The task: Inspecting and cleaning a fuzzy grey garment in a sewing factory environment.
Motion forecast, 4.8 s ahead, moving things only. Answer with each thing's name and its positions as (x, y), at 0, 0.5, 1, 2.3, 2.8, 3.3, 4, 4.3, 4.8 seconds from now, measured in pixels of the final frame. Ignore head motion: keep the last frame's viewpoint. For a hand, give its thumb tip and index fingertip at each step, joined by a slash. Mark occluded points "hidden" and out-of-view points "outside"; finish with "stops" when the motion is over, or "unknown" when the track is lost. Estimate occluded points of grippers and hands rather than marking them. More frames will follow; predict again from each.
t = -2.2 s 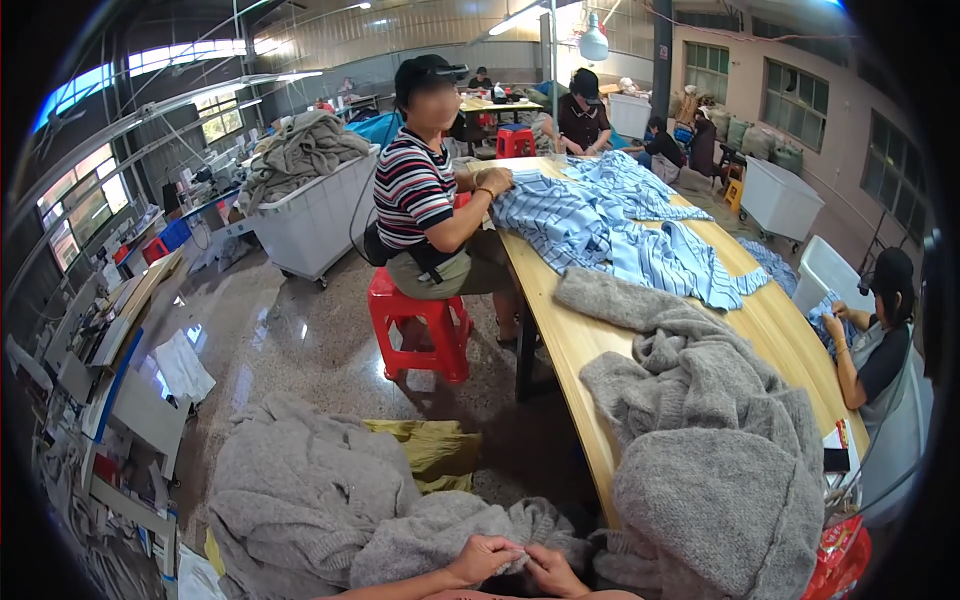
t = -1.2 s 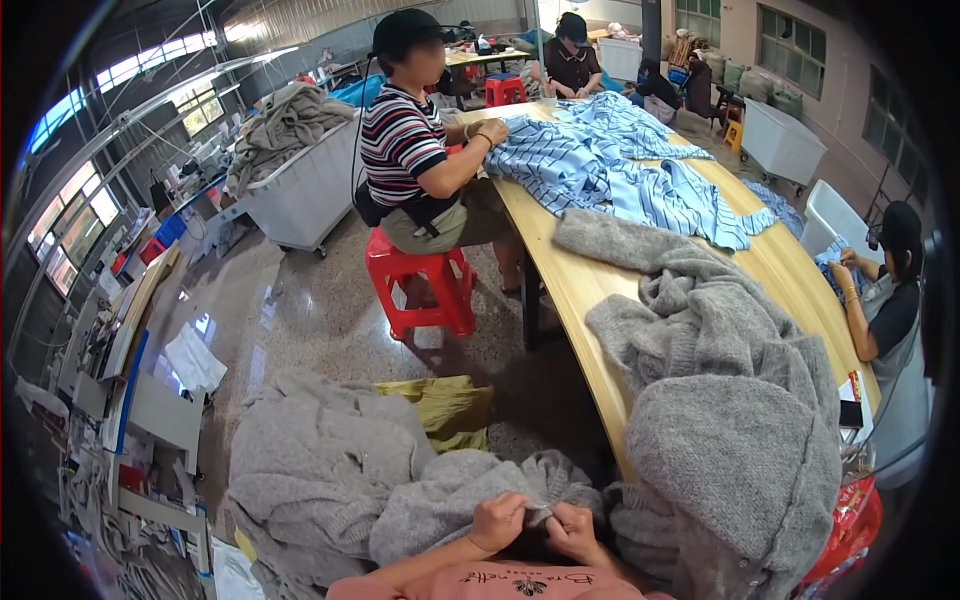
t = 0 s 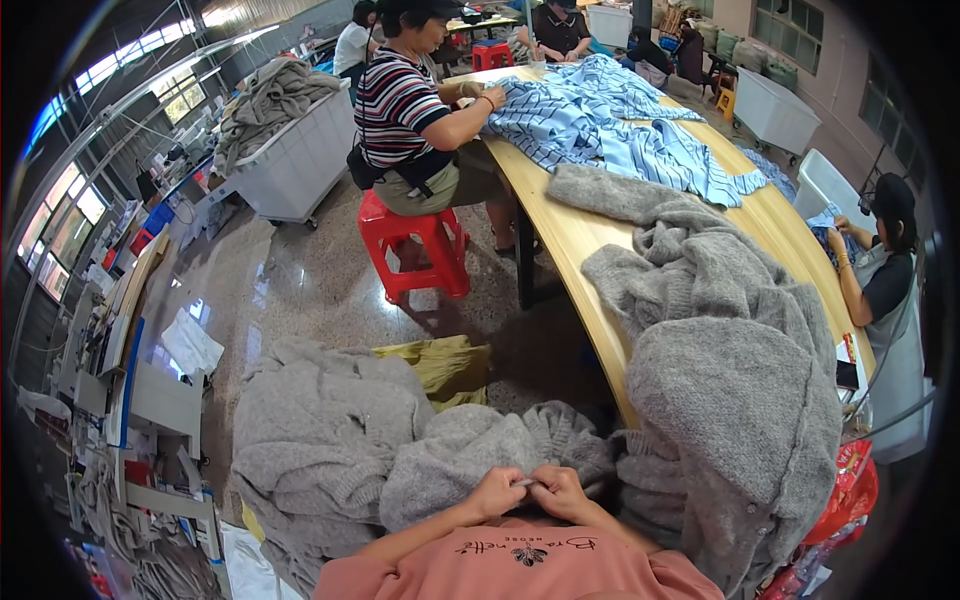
left hand: (525, 490)/(525, 489) (538, 476)/(540, 477) (491, 432)/(494, 432) (542, 466)/(544, 469) (525, 471)/(530, 465) (520, 469)/(524, 465) stops
right hand: (535, 484)/(534, 483) (535, 468)/(538, 470) (572, 466)/(572, 447) (551, 494)/(545, 481) (542, 477)/(540, 471) (542, 472)/(534, 461) (545, 472)/(541, 465) (552, 473)/(543, 465) (541, 469)/(540, 462)

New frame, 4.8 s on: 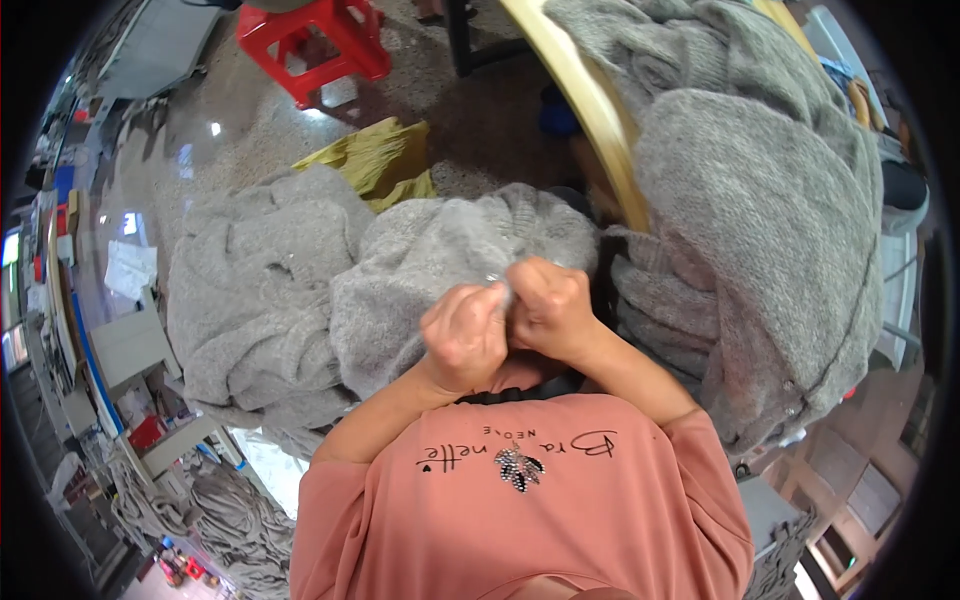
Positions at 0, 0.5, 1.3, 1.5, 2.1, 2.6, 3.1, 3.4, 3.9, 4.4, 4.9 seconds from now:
fuzzy grey knit cardigan: (442, 255) (435, 276) (204, 479) (251, 420) (254, 355) (263, 293) stops
fuzzy grey knit cardigan: (753, 225) (753, 225) (753, 225) (753, 225) (753, 225) (684, 155) (502, 274) (670, 276) (494, 160) (469, 278) (495, 271)
left hand: (493, 297)/(500, 290) (496, 323)/(485, 313) unknown
right hand: (523, 296)/(521, 288) (503, 389)/(485, 381) (551, 315)/(541, 312) (561, 304)/(554, 299) (534, 322)/(539, 313) (542, 296)/(537, 292) (430, 387)/(421, 381) (476, 372)/(461, 360) (570, 362)/(525, 349) (791, 397)/(784, 312) (578, 315)/(590, 272)

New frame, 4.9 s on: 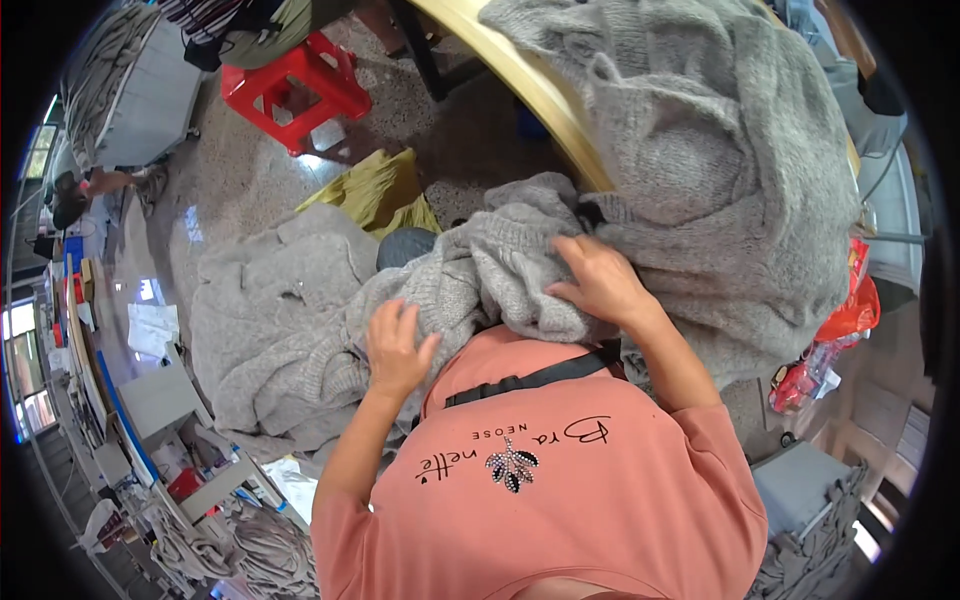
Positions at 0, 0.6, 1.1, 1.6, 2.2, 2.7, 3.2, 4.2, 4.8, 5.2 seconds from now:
fuzzy grey knit cardigan: (487, 270) (462, 282) (484, 271) (475, 259) (465, 267) (463, 277) (462, 277) (463, 271) (464, 264) (463, 260)
left hand: (429, 337)/(412, 306) (383, 317)/(385, 298) (470, 314)/(474, 307) (467, 292)/(469, 287) (467, 287)/(473, 289) (468, 288)/(473, 282) (460, 287)/(466, 276) (466, 283)/(465, 275) stops
right hand: (562, 285)/(563, 242) (540, 269)/(529, 249) (487, 317)/(486, 302) (499, 283)/(481, 261) (489, 308)/(477, 300) (496, 287)/(480, 281) (492, 283)/(485, 277) (488, 278)/(476, 264) (485, 289)/(475, 277) (482, 288)/(482, 284)

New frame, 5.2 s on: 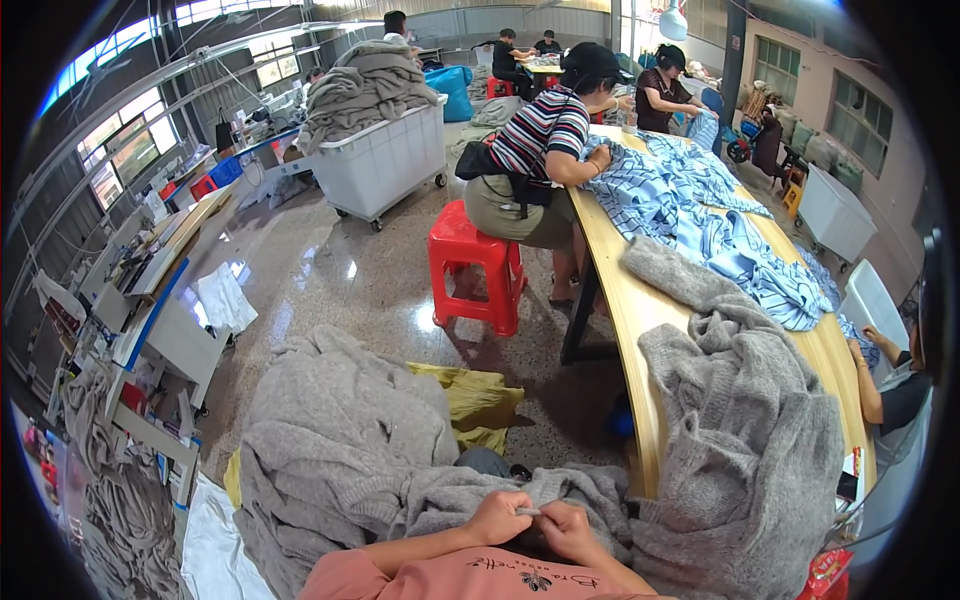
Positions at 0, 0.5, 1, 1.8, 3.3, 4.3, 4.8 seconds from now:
fuzzy grey knit cardigan: (518, 495) (520, 493) (532, 499) (543, 493) (537, 493) stops
left hand: (530, 515)/(530, 507) (539, 516)/(538, 518) (514, 481)/(514, 480) (544, 505)/(546, 506) (542, 506)/(541, 506) (512, 516)/(511, 512) (520, 518)/(515, 519)
right hand: (538, 520)/(539, 518) (545, 512)/(545, 513) (570, 523)/(571, 516) (555, 519)/(554, 513) (552, 512)/(551, 505) (565, 523)/(560, 512) (531, 515)/(531, 514)

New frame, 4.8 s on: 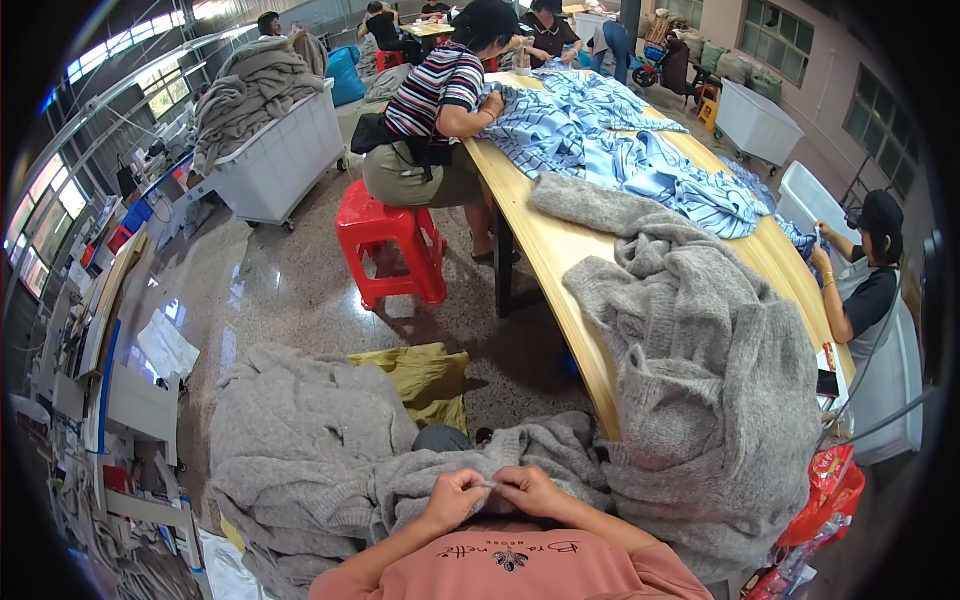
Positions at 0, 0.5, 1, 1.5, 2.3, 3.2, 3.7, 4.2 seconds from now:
left hand: (489, 492)/(485, 494) (492, 483)/(492, 484) (497, 500)/(500, 494) (436, 446)/(442, 443) (510, 482)/(511, 483) (498, 478)/(498, 477) stops
right hand: (498, 487)/(498, 485) (502, 484)/(505, 482) (503, 495)/(506, 489) (536, 491)/(528, 476) (524, 498)/(517, 489) (513, 484)/(512, 478) (515, 478)/(512, 468) (507, 482)/(513, 481)

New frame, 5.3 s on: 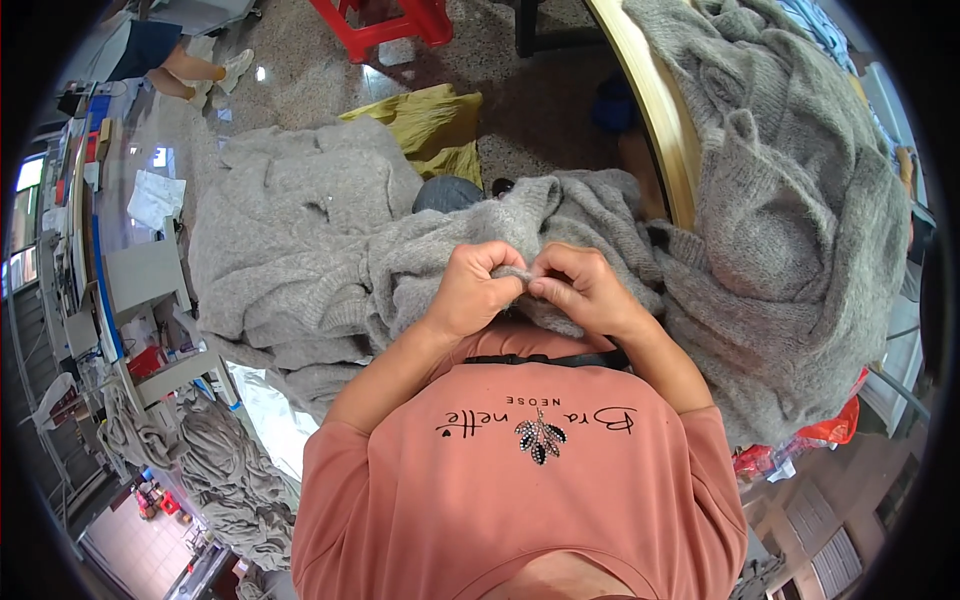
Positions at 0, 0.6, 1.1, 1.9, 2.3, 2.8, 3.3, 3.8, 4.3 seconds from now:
fuzzy grey knit cardigan: (510, 237) (511, 238) (515, 237) (530, 237) (527, 237) (518, 234) (511, 229) stops
left hand: (525, 282)/(526, 278) (524, 279)/(524, 275) (531, 289)/(527, 290) (471, 234)/(474, 227) (521, 254)/(523, 249) (529, 270)/(532, 264) (523, 274)/(530, 263) (521, 277)/(526, 269) (529, 279)/(529, 275)
right hand: (539, 284)/(541, 280) (541, 282)/(543, 281) (542, 281)/(549, 283) (562, 292)/(561, 268) (556, 320)/(552, 303) (560, 283)/(551, 269) (557, 273)/(544, 261) (548, 284)/(540, 266) (551, 291)/(547, 283)

